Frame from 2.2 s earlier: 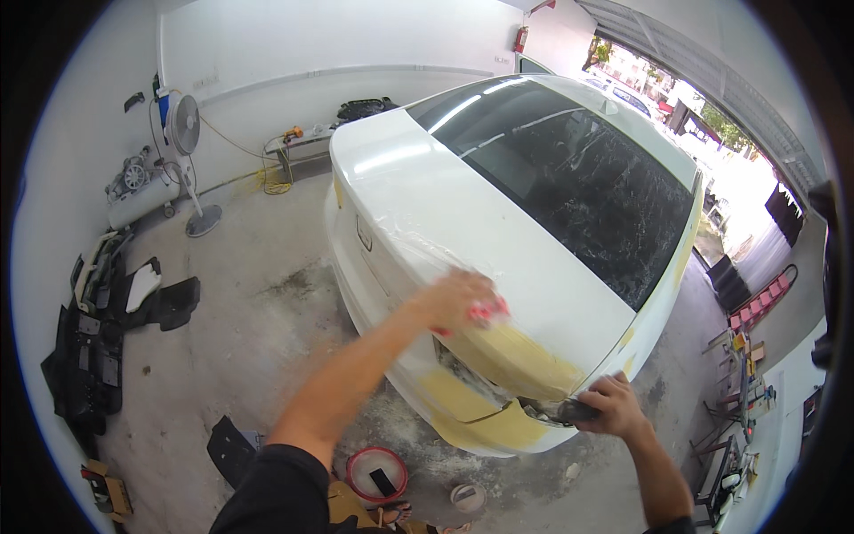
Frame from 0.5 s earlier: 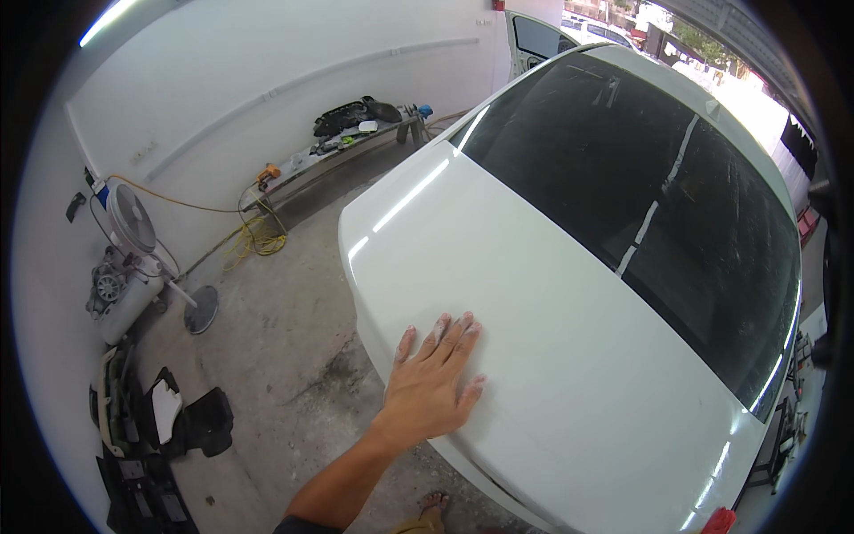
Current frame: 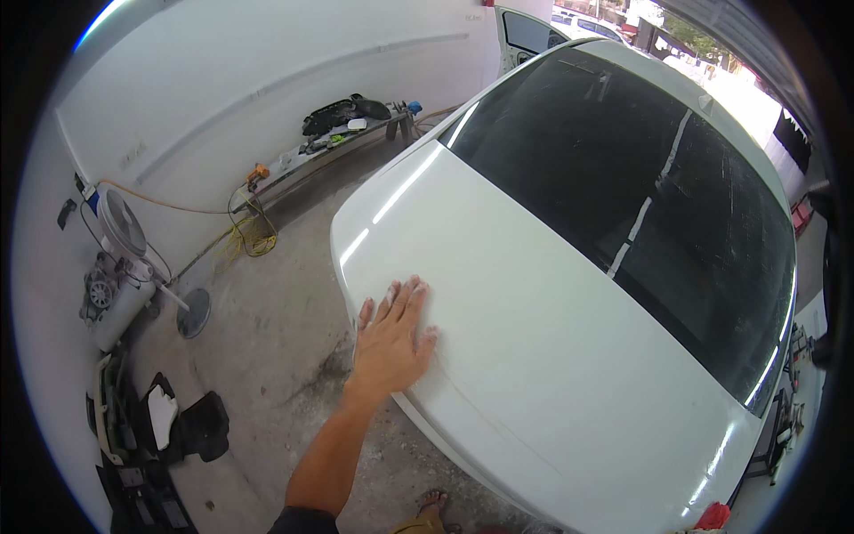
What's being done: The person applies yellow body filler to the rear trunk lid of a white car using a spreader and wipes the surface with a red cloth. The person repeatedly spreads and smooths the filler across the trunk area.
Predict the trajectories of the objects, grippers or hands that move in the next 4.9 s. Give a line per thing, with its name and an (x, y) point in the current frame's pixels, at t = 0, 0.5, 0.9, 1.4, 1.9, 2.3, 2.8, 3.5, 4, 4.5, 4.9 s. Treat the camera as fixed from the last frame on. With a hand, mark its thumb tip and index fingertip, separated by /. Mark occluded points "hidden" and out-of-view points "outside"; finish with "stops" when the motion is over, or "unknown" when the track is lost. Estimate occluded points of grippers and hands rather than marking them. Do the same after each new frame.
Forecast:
black sanding block with sandpaper: hidden outside (683, 533) outside outside outside outside outside outside (716, 520) hidden
white car trunk lid: (534, 347) (534, 347) (534, 347) (534, 347) (534, 347) (534, 347) (534, 347) (534, 347) (534, 347) (534, 347) (581, 330)
left hand: (429, 330)/(416, 285) (480, 390)/(464, 338) (607, 463)/(614, 414) (543, 401)/(524, 354) (556, 428)/(555, 386) (559, 424)/(554, 381) (540, 276)/(531, 237) (594, 352)/(603, 303) (595, 516)/(627, 480) (474, 394)/(473, 356) (371, 221)/(376, 202)
right hand: (740, 515)/(734, 500) outside/(708, 528) outside/(706, 522) outside/(703, 520) outside/(692, 528) outside/(688, 532) outside unknown

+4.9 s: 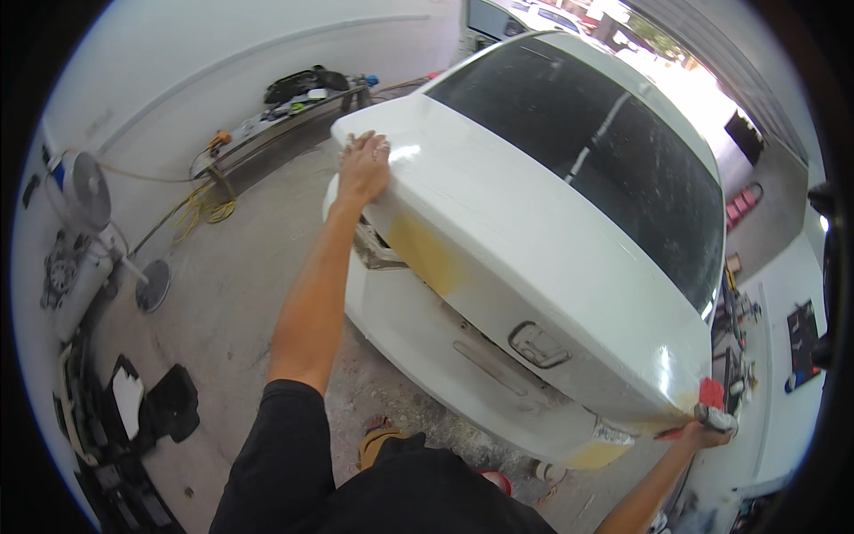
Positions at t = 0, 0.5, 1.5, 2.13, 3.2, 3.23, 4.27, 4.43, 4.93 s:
black sanding block with sandpaper: (717, 419) (702, 436) (634, 497) (616, 460) outside outside outside (557, 528) (599, 525)
white car trunk lid: (534, 260) (541, 263) (553, 239) (530, 266) (647, 333) (648, 333) (633, 345) stops
left hand: (385, 145)/(384, 135) (591, 305)/(603, 251) (563, 251)/(567, 229) (442, 179)/(433, 153) (651, 338)/(681, 318) (658, 335)/(687, 315) outside/(585, 520) (575, 529)/(574, 507) (607, 524)/(616, 501)
right hand: (733, 432)/(722, 423) (726, 442)/(719, 417) (666, 504)/(655, 486) (657, 466)/(646, 439) outside outside outside (565, 529)/(572, 529) (589, 533)/(605, 525)

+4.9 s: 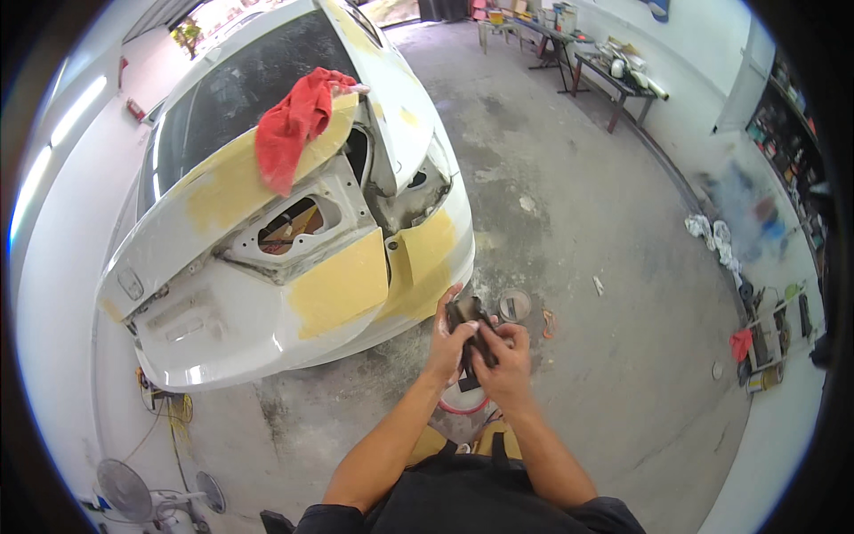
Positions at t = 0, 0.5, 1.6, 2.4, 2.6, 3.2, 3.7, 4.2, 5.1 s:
red cloth: (294, 125) (294, 125) (349, 265) (321, 240) (317, 259) (312, 273) (293, 279) (192, 299) (165, 293)
black sanding block with sandpaper: (472, 334) (471, 317) (400, 307) (382, 254) (363, 274) (339, 300) (390, 249) (338, 285) (354, 284)
left hand: (474, 325)/(462, 289) (477, 301)/(473, 258) (347, 281)/(360, 266) (328, 251)/(340, 237) (323, 269)/(333, 260) (307, 294)/(319, 281) (285, 299)/(294, 289) (198, 309)/(190, 305) (173, 296)/(160, 283)
right hand: (476, 353)/(483, 326) (470, 324)/(466, 323) (395, 305)/(415, 296) (371, 267)/(386, 261) (357, 278)/(371, 274) (352, 282)/(364, 272) (376, 264)/(391, 255) (336, 282)/(351, 268) (350, 283)/(368, 278)

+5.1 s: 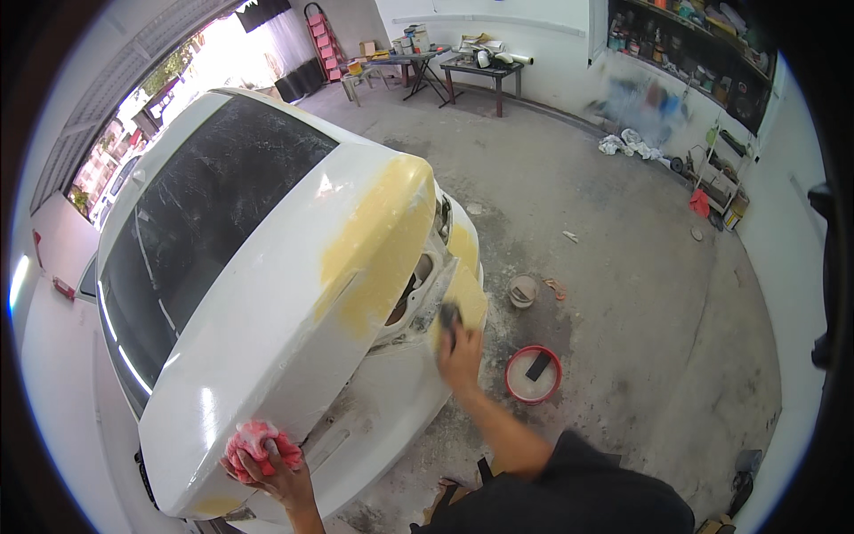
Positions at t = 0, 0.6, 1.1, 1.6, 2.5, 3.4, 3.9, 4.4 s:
red cloth: (262, 451) (263, 454) (258, 455) (262, 455) (319, 359) (340, 318) (340, 314) (323, 289)
black sanding block with sandpaper: (451, 324) (469, 269) (441, 340) (465, 255) (438, 354) (461, 263) (453, 306) (457, 318)
white car trunk lid: (287, 340) (285, 333) (284, 331) (281, 326) (282, 332) (277, 333) (269, 330) (258, 327)
left hand: (276, 447)/(263, 439) (277, 449)/(263, 441) (277, 450)/(260, 441) (280, 457)/(259, 440) (344, 372)/(342, 344) (367, 333)/(366, 309) (367, 330)/(368, 303) (359, 316)/(357, 279)
right hand: (449, 325)/(459, 312) (454, 301)/(464, 289) (436, 330)/(443, 314) (457, 278)/(466, 266) (434, 349)/(441, 329) (456, 291)/(460, 274) (453, 315)/(458, 295) (458, 326)/(461, 304)

